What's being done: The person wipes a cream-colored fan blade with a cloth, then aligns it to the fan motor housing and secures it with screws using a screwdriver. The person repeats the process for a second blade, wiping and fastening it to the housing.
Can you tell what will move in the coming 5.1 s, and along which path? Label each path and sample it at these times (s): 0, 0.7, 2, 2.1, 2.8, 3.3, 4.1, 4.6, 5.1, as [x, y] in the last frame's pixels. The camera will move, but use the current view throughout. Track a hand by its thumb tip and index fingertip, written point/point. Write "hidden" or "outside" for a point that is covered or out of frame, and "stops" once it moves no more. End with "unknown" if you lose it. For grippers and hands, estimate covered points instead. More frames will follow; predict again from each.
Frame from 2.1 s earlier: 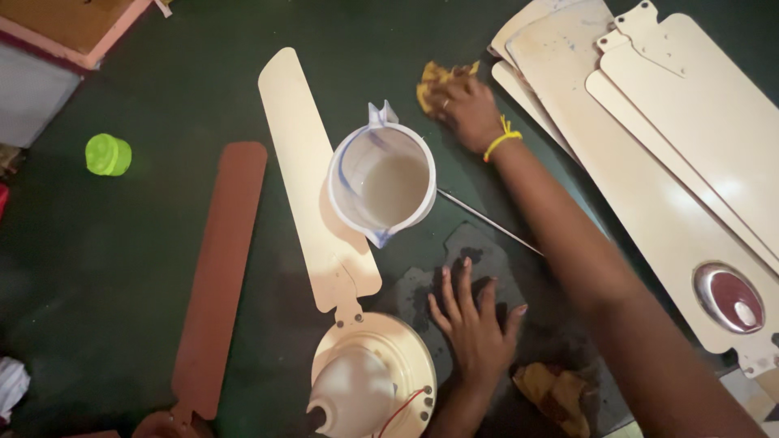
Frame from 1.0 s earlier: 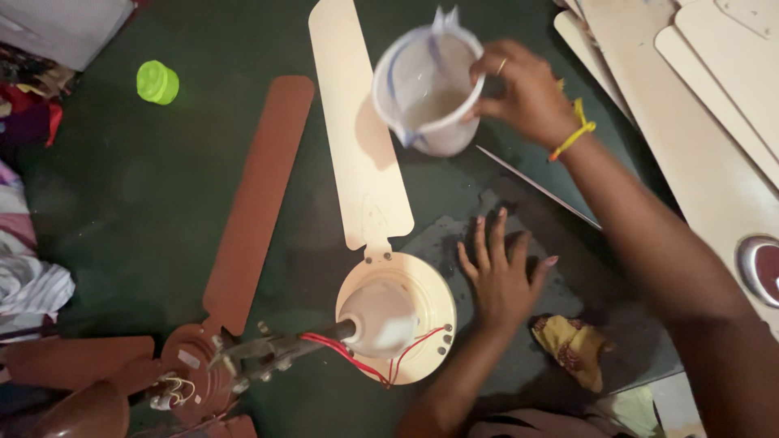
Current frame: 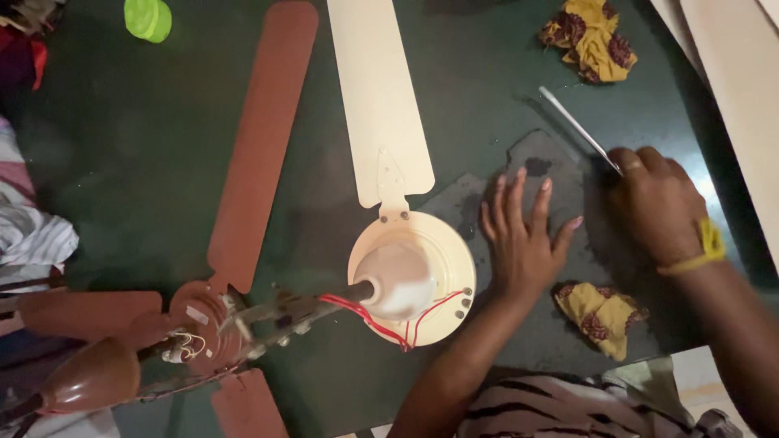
yellow patterned cloth: [589, 41] [554, 42] hidden hidden [605, 35] [533, 86] [544, 32] hidden hidden
green-handled screwdriver: [618, 170] [605, 277] stops
left hand: [578, 220]/[545, 180] [565, 224]/[547, 182] [564, 214]/[542, 177] [564, 212]/[543, 175] [562, 215]/[543, 177] [568, 219]/[551, 183] [569, 215]/[550, 184] stops
right hand: [610, 185]/[606, 154] [574, 69]/[565, 59] unknown

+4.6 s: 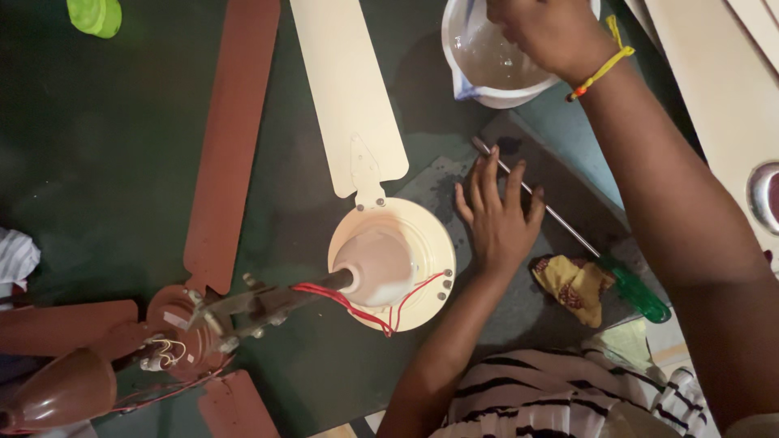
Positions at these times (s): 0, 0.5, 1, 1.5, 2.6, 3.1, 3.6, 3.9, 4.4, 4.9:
yellow patterned cloth: hidden hidden hidden hidden hidden hidden hidden hidden [485, 293] [436, 275]
yellow patterned cloth: [572, 286] [572, 286] [572, 286] [572, 286] [572, 286] [614, 240] [629, 268] stops
plain cream fan blade: [767, 18] [767, 18] [767, 18] [767, 18] outside outside outside [578, 415] outside [548, 432]
left hand: [538, 191]/[519, 163] [538, 191]/[522, 164] [531, 194]/[515, 165] [551, 219]/[553, 201] [560, 220]/[557, 197] [573, 240]/[565, 197] [430, 280]/[441, 242] [441, 266]/[442, 241] [451, 253]/[438, 215] [442, 246]/[442, 213]
right hand: [500, 10]/[498, 17] [467, 12]/[477, 4] [443, 31]/[462, 17] [658, 40]/[667, 22] [746, 150]/outside [676, 297]/[750, 302] [561, 360]/[590, 356] [589, 316]/[589, 292] [491, 294]/[483, 285] [465, 294]/[447, 288]

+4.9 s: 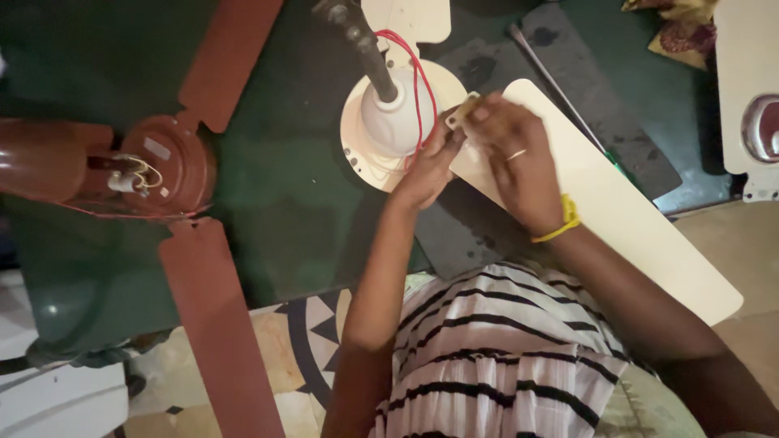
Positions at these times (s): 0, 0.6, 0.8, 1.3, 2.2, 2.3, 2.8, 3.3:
yellow patterned cloth: [472, 116] [485, 119] [484, 146] [559, 128] [529, 186] [524, 196] [493, 197] [493, 163]
plain cream fan blade: [594, 202] [612, 192] [613, 200] [612, 207] [603, 206] stops
left hand: [462, 132]/[464, 106] [454, 122]/[465, 110] [453, 125]/[459, 111] [450, 126]/[456, 116] [456, 128]/[462, 127] [455, 128]/[460, 130] [449, 132]/[459, 137] [447, 128]/[457, 132]
right hand: [494, 146]/[485, 121] [485, 159]/[470, 125] [491, 185]/[471, 167] [558, 161]/[546, 137] [537, 213]/[517, 192] [535, 223]/[512, 203] [513, 234]/[484, 210] [507, 191]/[485, 172]

